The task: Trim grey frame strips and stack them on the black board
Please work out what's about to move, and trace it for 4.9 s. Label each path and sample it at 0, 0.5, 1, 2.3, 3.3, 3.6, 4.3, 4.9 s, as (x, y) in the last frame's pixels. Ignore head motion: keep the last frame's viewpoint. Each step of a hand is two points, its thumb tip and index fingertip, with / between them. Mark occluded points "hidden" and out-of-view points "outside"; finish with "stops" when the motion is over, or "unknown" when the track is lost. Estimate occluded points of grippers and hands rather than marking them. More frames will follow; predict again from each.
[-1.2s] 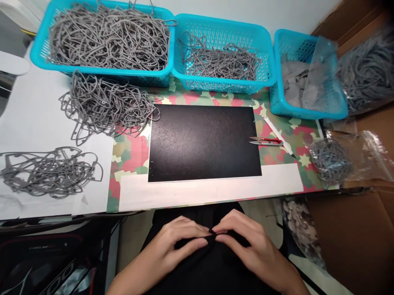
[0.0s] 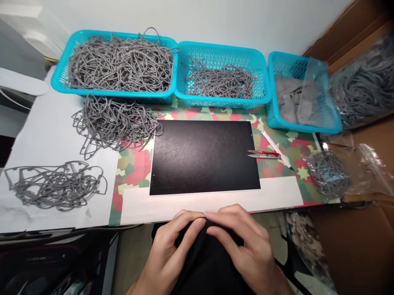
left hand: (205, 221)/(212, 226) (201, 198)/(207, 204) (199, 193)/(205, 200) (192, 198)/(202, 200) (197, 190)/(201, 203) (195, 204)/(206, 209) (195, 205)/(207, 208) (198, 204)/(206, 204)
right hand: (212, 228)/(208, 219) (205, 217)/(215, 212) (206, 192)/(206, 203) (198, 203)/(199, 205) (211, 190)/(207, 190) (209, 159)/(179, 149) (220, 154)/(207, 159) (206, 202)/(204, 211)

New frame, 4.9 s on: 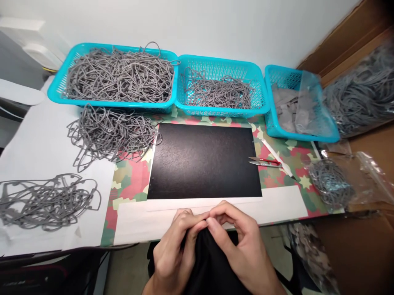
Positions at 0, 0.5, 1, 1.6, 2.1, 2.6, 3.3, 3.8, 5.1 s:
left hand: (200, 221)/(209, 220) (194, 218)/(205, 219) (192, 215)/(203, 218) (190, 211)/(201, 216) (191, 210)/(202, 213) (190, 213)/(201, 215) (191, 211)/(199, 219) (192, 213)/(201, 218) (192, 208)/(200, 214)
right hand: (208, 217)/(206, 228) (206, 217)/(201, 226) (205, 216)/(197, 223) (198, 213)/(195, 219) (196, 213)/(194, 219) (197, 214)/(193, 220) (198, 218)/(195, 219) (199, 218)/(198, 223) (204, 203)/(209, 226)

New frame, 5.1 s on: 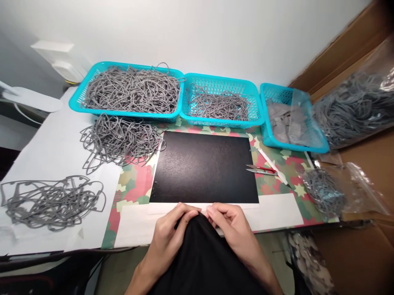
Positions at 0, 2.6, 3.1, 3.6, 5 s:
red-handled thread snips: (262, 170) (262, 170) (258, 172) (252, 175) (243, 156)
grey rectangular frame strip: hidden hidden hidden (150, 147) (224, 178)
left hand: (192, 211)/(199, 218) (132, 160)/(133, 152) (150, 152)/(141, 162) (147, 149)/(147, 164) (214, 189)/(220, 167)
right hand: (204, 206)/(208, 229) (259, 176)/(259, 161) unknown

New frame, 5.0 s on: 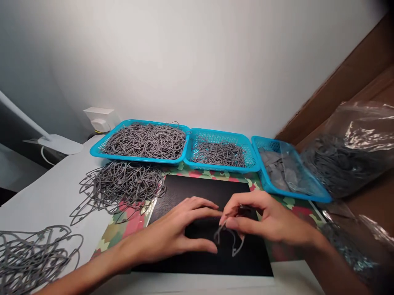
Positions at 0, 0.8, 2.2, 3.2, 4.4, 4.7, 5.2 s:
red-handled thread snips: (245, 211) (242, 200) (243, 192) (250, 194) (240, 206) (240, 206) (242, 201)
grey rectangular frame strip: (228, 235) (207, 213) (205, 206) (212, 210) (213, 210) (215, 209) (213, 205)
left hand: (217, 251)/(223, 219) (195, 196)/(192, 213) (192, 213)/(191, 237) (222, 198)/(220, 202) (219, 201)/(222, 201) (220, 202)/(224, 204) (223, 200)/(225, 204)
right hand: (221, 225)/(224, 228) (228, 202)/(232, 208) (237, 189)/(235, 192) (249, 197)/(245, 186) (228, 207)/(238, 216) (226, 206)/(230, 213) (234, 203)/(227, 201)

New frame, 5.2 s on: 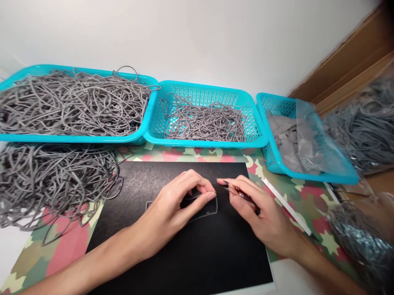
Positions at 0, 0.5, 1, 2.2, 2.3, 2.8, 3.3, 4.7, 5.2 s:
red-handled thread snips: (238, 191) (234, 198) (231, 199) (230, 201) (230, 201) (230, 202) (230, 202) (239, 197) (239, 197)
left hand: (210, 192)/(213, 197) (208, 196)/(212, 200) (206, 200)/(212, 201) (206, 200)/(213, 201) (205, 201)/(213, 202) (205, 202)/(213, 203) (208, 205)/(214, 206) (212, 198)/(217, 204) (211, 200)/(214, 208)
right hand: (226, 196)/(217, 191) (225, 199)/(213, 192) (224, 199)/(211, 195) (225, 201)/(216, 198) (225, 201)/(216, 197) (224, 202)/(217, 199) (225, 202)/(217, 201) (223, 199)/(224, 205) (224, 199)/(224, 205)

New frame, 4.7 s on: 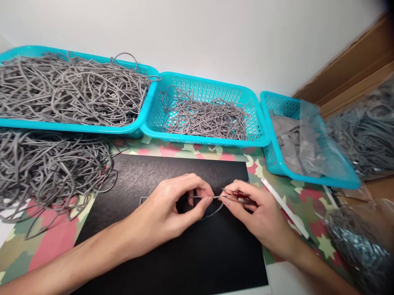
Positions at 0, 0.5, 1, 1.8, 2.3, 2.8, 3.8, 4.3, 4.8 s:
right hand: (221, 198)/(221, 204) (221, 198)/(222, 205) (220, 202)/(221, 209) (224, 202)/(217, 198) (225, 204)/(217, 199) (226, 202)/(218, 196) (228, 204)/(219, 201) (228, 201)/(219, 200) (230, 203)/(221, 196)

